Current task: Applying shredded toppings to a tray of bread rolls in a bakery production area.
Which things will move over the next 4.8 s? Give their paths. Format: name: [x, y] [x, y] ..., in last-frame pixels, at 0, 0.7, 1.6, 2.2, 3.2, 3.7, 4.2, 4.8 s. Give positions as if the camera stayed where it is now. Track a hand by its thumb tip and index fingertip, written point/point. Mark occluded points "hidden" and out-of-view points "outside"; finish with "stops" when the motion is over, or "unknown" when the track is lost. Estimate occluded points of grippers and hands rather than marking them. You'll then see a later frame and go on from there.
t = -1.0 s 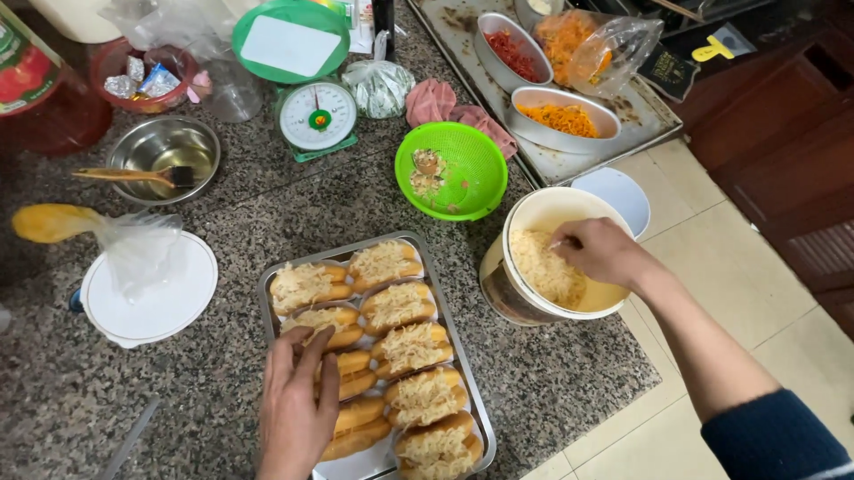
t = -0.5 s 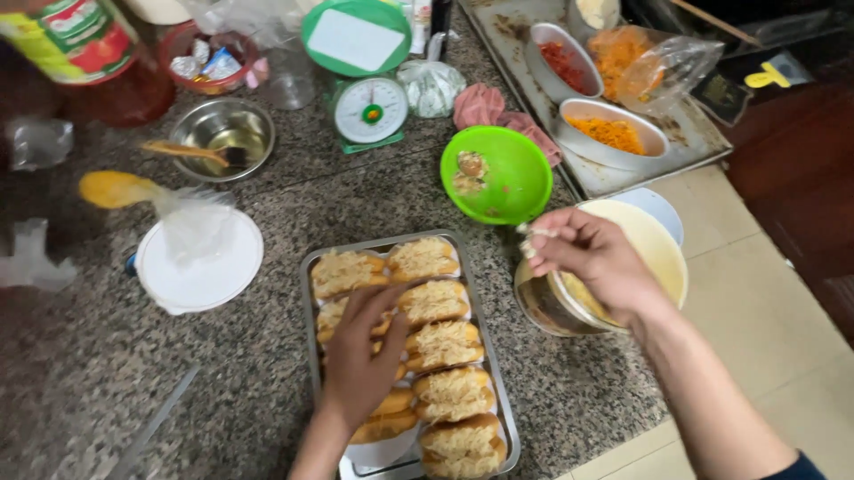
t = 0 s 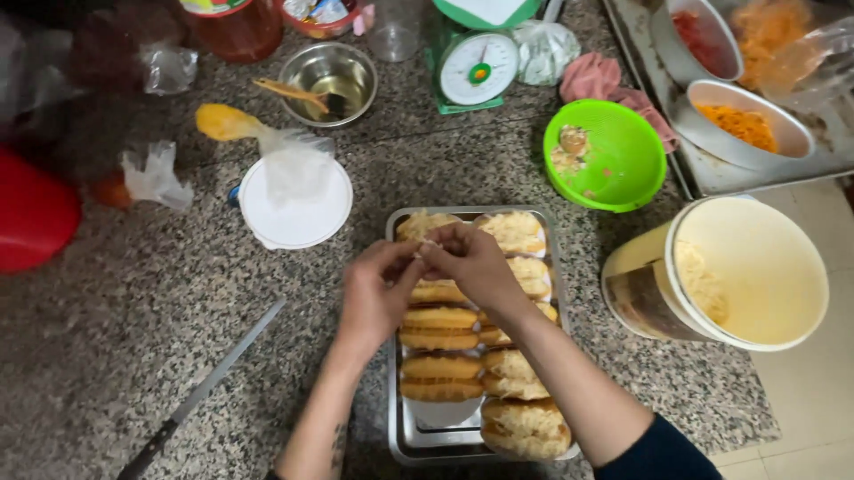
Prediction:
pinch of pale shredded topping: [426, 249] [424, 280] [435, 278] [449, 276] [446, 280] hidden hidden hidden
left hand: [420, 258]/[420, 244] [411, 291]/[413, 291] [428, 287]/[426, 290] [443, 286]/[437, 291] [427, 299]/[444, 294] [422, 302]/[434, 297] [400, 310]/[411, 292] [398, 309]/[404, 279]
right hand: [423, 246]/[427, 242] [439, 291]/[433, 278] [449, 294]/[443, 285] [462, 296]/[462, 285] [466, 292]/[458, 286] [472, 287]/[466, 276] [757, 228]/[749, 231] [683, 308]/[669, 275]

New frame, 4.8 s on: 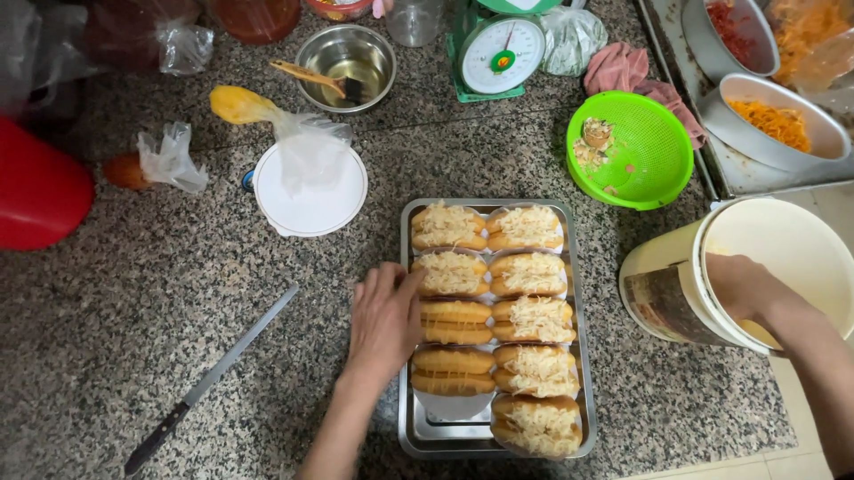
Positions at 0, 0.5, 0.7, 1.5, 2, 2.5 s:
pinch of pale shredded topping: hidden hidden hidden [765, 277] [477, 279] [450, 320]
left hand: [414, 300]/[421, 269] [416, 301]/[425, 274] [421, 300]/[432, 279] [426, 302]/[435, 282] [485, 302]/[486, 256] [436, 321]/[451, 311]
right hand: [704, 310]/[691, 276] [719, 271]/[715, 282] [751, 244]/[745, 239] [764, 253]/[759, 257] [492, 283]/[487, 267] [462, 324]/[450, 312]

